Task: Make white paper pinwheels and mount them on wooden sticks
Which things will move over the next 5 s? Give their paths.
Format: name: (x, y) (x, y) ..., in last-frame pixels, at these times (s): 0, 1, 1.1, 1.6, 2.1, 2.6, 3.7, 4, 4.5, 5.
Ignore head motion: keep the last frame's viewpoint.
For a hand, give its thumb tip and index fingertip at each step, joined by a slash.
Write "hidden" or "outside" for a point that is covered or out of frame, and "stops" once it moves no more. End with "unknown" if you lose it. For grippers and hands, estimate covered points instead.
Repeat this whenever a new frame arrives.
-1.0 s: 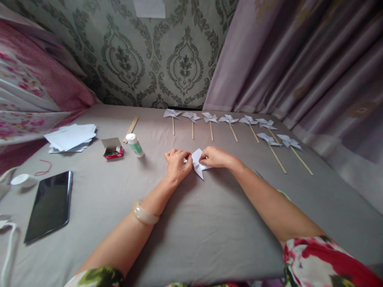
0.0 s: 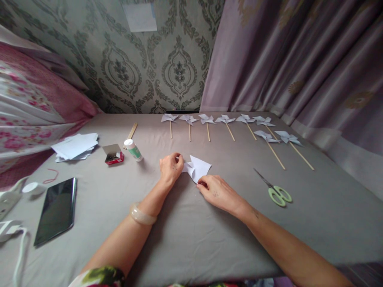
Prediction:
white folded paper pinwheel: (196, 169) (191, 176) (187, 169) (187, 169) (194, 171) (205, 171) (194, 171) (194, 171) (195, 172) (197, 172)
green and white glue stick: (133, 151) (133, 151) (133, 151) (131, 151) (197, 146) (217, 163) (205, 160) (203, 161) (200, 162) (199, 162)
left hand: (182, 156)/(182, 157) (180, 157)/(180, 157) (181, 161)/(180, 160) (181, 167)/(185, 162) (185, 163)/(190, 161) (194, 172)/(198, 168) (193, 173)/(197, 173) stops
right hand: (199, 185)/(197, 189) (195, 159)/(194, 165) (183, 153)/(181, 156) (131, 160)/(129, 151) (191, 151)/(190, 147) (217, 166)/(213, 162) (204, 165)/(200, 156) (203, 166)/(198, 157) (202, 166)/(193, 156) (202, 165)/(190, 155)

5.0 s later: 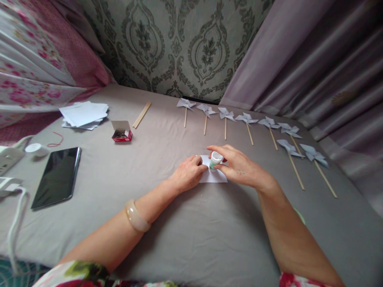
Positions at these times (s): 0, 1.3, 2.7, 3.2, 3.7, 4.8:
green and white glue stick: (215, 161) (236, 153) (163, 132) (144, 131) (143, 133) (142, 133)
left hand: (204, 170)/(205, 172) (205, 170)/(209, 164) (169, 139)/(166, 135) (148, 136)/(145, 133) (149, 141)/(145, 140) (153, 155)/(143, 152)
right hand: (217, 164)/(205, 150) (242, 151)/(243, 152) (236, 161)/(231, 164) (232, 159)/(232, 165) (232, 163)/(230, 167) (226, 172)/(223, 170)

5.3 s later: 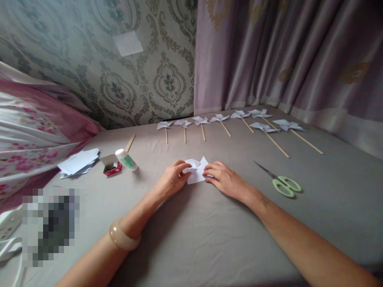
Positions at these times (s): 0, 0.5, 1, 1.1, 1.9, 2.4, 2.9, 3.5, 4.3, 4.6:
left hand: (190, 173)/(194, 169) (191, 175)/(195, 173) (190, 173)/(195, 172) (190, 173)/(196, 172) (192, 178)/(196, 179) stops
right hand: (205, 179)/(201, 178) (207, 177)/(201, 177) (198, 182)/(197, 181) (198, 181)/(197, 183) (202, 176)/(201, 180) stops

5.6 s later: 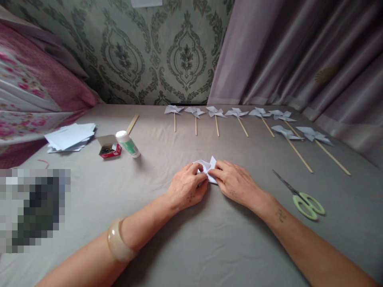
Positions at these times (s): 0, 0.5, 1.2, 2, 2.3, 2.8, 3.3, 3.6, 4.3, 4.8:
left hand: (205, 181)/(206, 183) (196, 167)/(199, 168) (194, 164)/(197, 166) (203, 176)/(208, 176) (204, 176)/(208, 177) (204, 178)/(209, 180) (204, 179)/(209, 179) (204, 180)/(208, 180) (217, 190)/(214, 182) (215, 188)/(215, 180)
right hand: (215, 176)/(210, 178) (213, 176)/(212, 181) (220, 170)/(207, 172) (213, 178)/(210, 180) (212, 176)/(211, 174) (212, 176)/(209, 179) (213, 174)/(206, 175) (215, 177)/(207, 178) (217, 171)/(209, 175) (228, 168)/(217, 166)

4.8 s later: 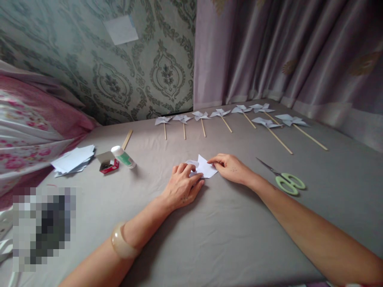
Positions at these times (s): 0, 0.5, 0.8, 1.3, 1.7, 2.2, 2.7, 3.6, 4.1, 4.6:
right hand: (215, 164)/(205, 164) (216, 166)/(212, 167) (206, 174)/(207, 175) (203, 178)/(205, 179) (204, 179)/(205, 180) (205, 173)/(203, 176) (204, 175)/(205, 178) (205, 174)/(205, 177) (204, 171)/(199, 170) (204, 173)/(198, 173)

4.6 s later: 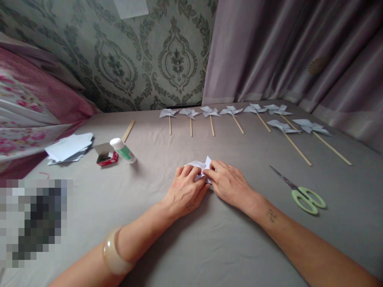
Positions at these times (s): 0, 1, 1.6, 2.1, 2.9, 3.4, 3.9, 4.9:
white folded paper pinwheel: (203, 169) (208, 171) (203, 174) (202, 175) (211, 183) (208, 176) (206, 177) (205, 178)
green and white glue stick: (123, 151) (123, 151) (123, 151) (123, 151) (211, 147) (224, 154) (213, 164) (202, 167)
left hand: (209, 186)/(206, 184) (206, 184)/(208, 184) (173, 157)/(178, 154) (117, 161)/(106, 160) (232, 155)/(220, 153) (197, 177)/(202, 175) (196, 178)/(202, 180) (196, 179)/(200, 183)
right hand: (211, 176)/(204, 176) (222, 175)/(220, 175) (223, 188)/(213, 193) (216, 193)/(201, 193) (222, 166)/(217, 154) (239, 147)/(236, 149) (210, 165)/(208, 154) (196, 170)/(193, 161)

